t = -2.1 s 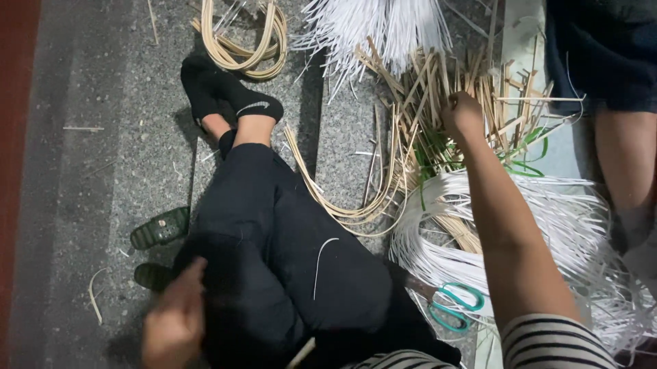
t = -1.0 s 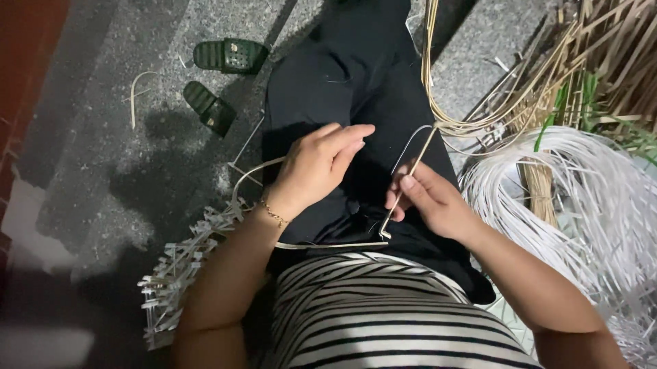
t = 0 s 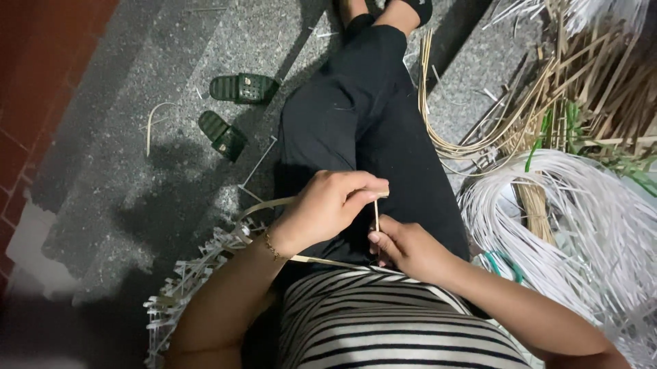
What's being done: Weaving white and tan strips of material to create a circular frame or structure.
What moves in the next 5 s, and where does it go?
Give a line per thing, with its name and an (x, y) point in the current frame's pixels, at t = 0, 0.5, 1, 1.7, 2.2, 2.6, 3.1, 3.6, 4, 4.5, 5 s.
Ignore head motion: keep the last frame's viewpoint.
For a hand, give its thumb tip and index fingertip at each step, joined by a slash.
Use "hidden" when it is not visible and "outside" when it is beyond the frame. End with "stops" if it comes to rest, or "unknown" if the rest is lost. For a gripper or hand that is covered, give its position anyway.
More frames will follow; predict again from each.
long curved tan strip: (243, 232) (263, 208) (281, 208) (260, 212) (258, 218) (258, 219) (261, 219) (292, 254) stops
short tan stick with bent ends: (377, 223) (374, 226) (394, 231) (388, 227) (386, 226) (387, 222) (388, 218) (385, 223) stops
single white binding strip: hidden hidden hidden hidden (483, 133) (471, 121) (448, 99) (484, 106) (477, 109) (480, 109) (483, 111)
left hand: (377, 190)/(384, 182) (384, 201)/(384, 194) (386, 193)/(387, 183) (385, 185)/(386, 175) (381, 184)/(381, 178) (379, 176)/(380, 168) (387, 178)/(385, 167) (387, 188)/(386, 182) (382, 184)/(389, 175) (392, 190)/(389, 184) (387, 188)/(381, 183)
right hand: (371, 236)/(376, 241) (369, 238)/(369, 242) (501, 188)/(495, 199) (531, 73)/(526, 69) outside unknown

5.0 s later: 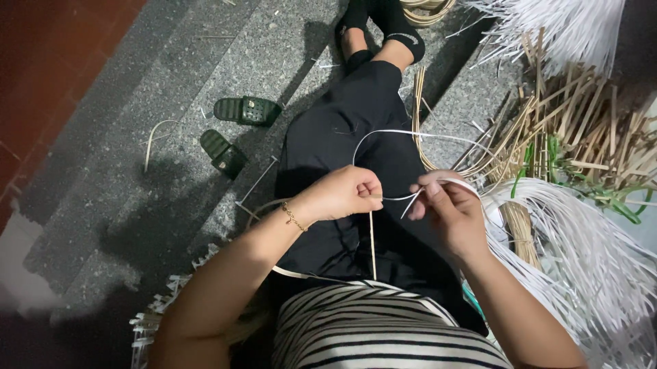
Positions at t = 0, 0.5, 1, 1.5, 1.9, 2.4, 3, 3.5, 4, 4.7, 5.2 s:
long curved tan strip: (279, 270) (275, 268) (276, 269) (275, 268) (277, 268) (278, 270) (252, 242) (248, 243) (246, 242) (252, 239) (247, 248)
short tan stick with bent ends: (373, 241) (376, 240) (378, 240) (377, 240) (379, 239) (377, 240) (380, 247) (377, 249) (372, 242) (381, 245) (378, 255)
single white binding strip: (462, 140) (472, 148) (474, 151) (472, 149) (473, 148) (477, 148) (463, 144) (439, 142) (430, 124) (421, 137) (420, 128)
left hand: (377, 208)/(371, 203) (382, 197)/(382, 192) (383, 200)/(383, 189) (384, 199)/(381, 189) (384, 195)/(383, 191) (381, 198)/(383, 193) (387, 204)/(387, 199) (378, 206)/(384, 198) (373, 200)/(376, 196) (388, 204)/(381, 202) (380, 225)/(379, 220)
right hand: (429, 189)/(420, 181) (413, 213)/(414, 206) (401, 229)/(399, 223) (403, 224)/(402, 218) (396, 216)/(398, 210) (399, 214)/(401, 191) (399, 184)/(397, 177) (374, 218)/(386, 233) (383, 231)/(386, 227) (405, 210)/(409, 198) (378, 201)/(378, 203)

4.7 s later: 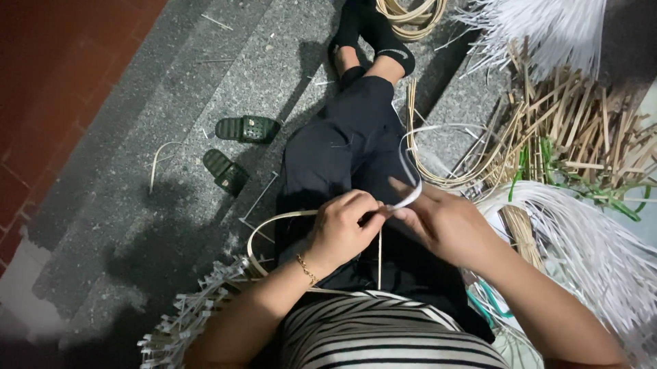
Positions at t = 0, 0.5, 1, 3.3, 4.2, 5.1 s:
long curved tan strip: (251, 256) (248, 266) (273, 289) (278, 303) (271, 308) (249, 267)
short tan stick with bent ends: (380, 253) (377, 263) (372, 252) (371, 255) stops
single white binding strip: (411, 144) (410, 135) (384, 151) (431, 199) (406, 186) (429, 209)
left hand: (383, 212)/(377, 210) (377, 233)/(376, 228) (367, 213)/(370, 210) (364, 217)/(358, 216) (352, 212)/(355, 208) (362, 228)/(367, 220)
right hand: (401, 216)/(405, 204) (375, 208)/(375, 210) (383, 244)/(371, 233) unknown

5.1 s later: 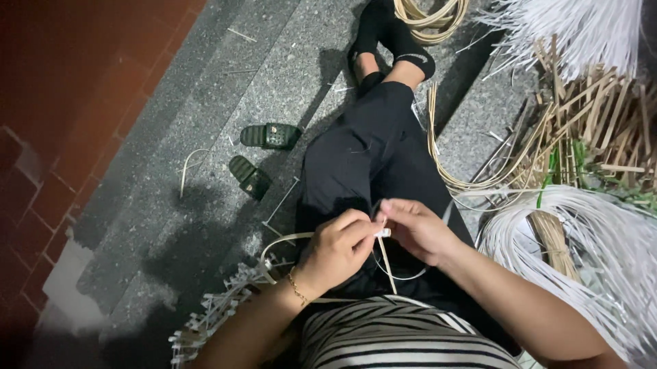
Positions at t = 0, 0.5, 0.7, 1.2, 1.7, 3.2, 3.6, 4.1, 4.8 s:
long curved tan strip: (266, 271) (272, 296) (280, 277) (296, 269) (286, 302) (310, 278) (315, 287) (296, 280) (287, 286)
short tan stick with bent ends: (387, 265) (365, 258) (372, 198) (402, 205) (409, 223) (415, 256) (426, 267) (446, 269) (400, 226)
single white binding strip: (447, 215) (447, 207) (454, 105) (447, 182) (389, 195) (379, 142) (436, 156) (374, 227) (370, 221)
left hand: (375, 235)/(380, 227) (352, 205)/(350, 204) (336, 155)/(335, 158) (371, 210)/(377, 203) (371, 193)/(376, 194) (358, 235)/(351, 229) (373, 244)/(360, 239) (375, 231)/(373, 232) (376, 224)/(369, 222)
right hand: (388, 206)/(381, 221) (598, 195)/(594, 203) (556, 191)/(541, 190) (405, 219)/(386, 206) (403, 197)/(396, 192) (508, 162)/(503, 154) (387, 222)/(394, 231) (377, 240)/(370, 243) (404, 246)/(414, 244)

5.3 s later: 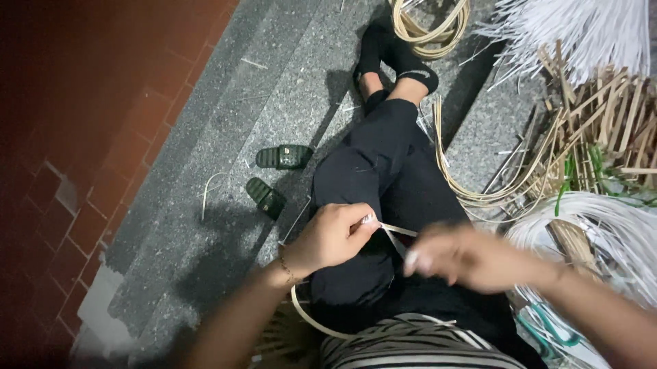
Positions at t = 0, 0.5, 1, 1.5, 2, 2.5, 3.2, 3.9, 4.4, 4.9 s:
long curved tan strip: (296, 299) (309, 289) (291, 305) (285, 302) (296, 301) (297, 299) (301, 298) (304, 297) (301, 300) (300, 307)
short tan stick with bent ends: (407, 233) (426, 240) (439, 276) (400, 220) (437, 261) (437, 265) (440, 276) (436, 280) (409, 236) (405, 235)
single white binding strip: (398, 247) (381, 248) (406, 218) (400, 216) (403, 215) (492, 239) (401, 215) (410, 241) (403, 242) (418, 245)
left hand: (376, 222)/(370, 228) (376, 227)/(366, 222) (391, 250)/(385, 240) (383, 222)/(371, 220) (386, 236)/(376, 232) (384, 244)/(378, 238) (383, 255)/(378, 250) (389, 261)/(382, 250) (383, 235)/(376, 236) (382, 232)/(376, 234)
right hand: (420, 246)/(414, 255) (410, 259)/(393, 245) (408, 229)/(409, 239) (404, 227)/(406, 225) (422, 208)/(417, 216) (418, 199)/(416, 206) (410, 208)/(411, 213) (408, 230)/(394, 229) (416, 251)/(422, 255) (425, 253)/(412, 250)

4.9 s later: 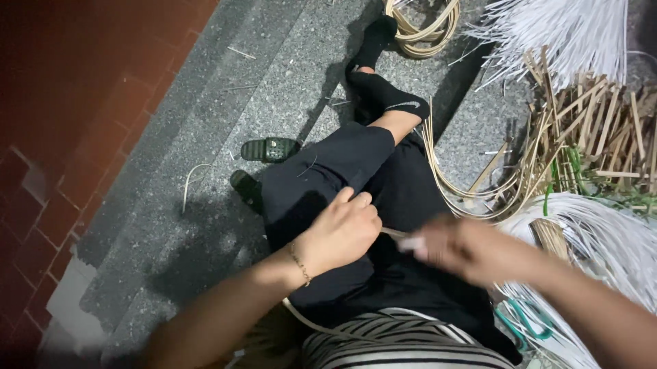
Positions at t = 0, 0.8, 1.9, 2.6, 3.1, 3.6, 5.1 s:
short tan stick with bent ends: (396, 234) (439, 267) (433, 273) (405, 230) (412, 233) (414, 234) (424, 266)
single white binding strip: (409, 244) (427, 213) (397, 219) (393, 248) (390, 252) (388, 253) (398, 225)
left hand: (373, 231)/(367, 232) (391, 255)/(382, 246) (384, 255)/(375, 248) (373, 226)/(362, 230) (374, 230)/(365, 232) (374, 228)/(365, 230) (385, 257)/(374, 252)
right hand: (416, 252)/(402, 249) (484, 204)/(473, 203) (406, 214)/(404, 223) (413, 259)/(403, 256) (406, 263)/(397, 259) (410, 266)/(400, 271) (410, 220)/(410, 223)

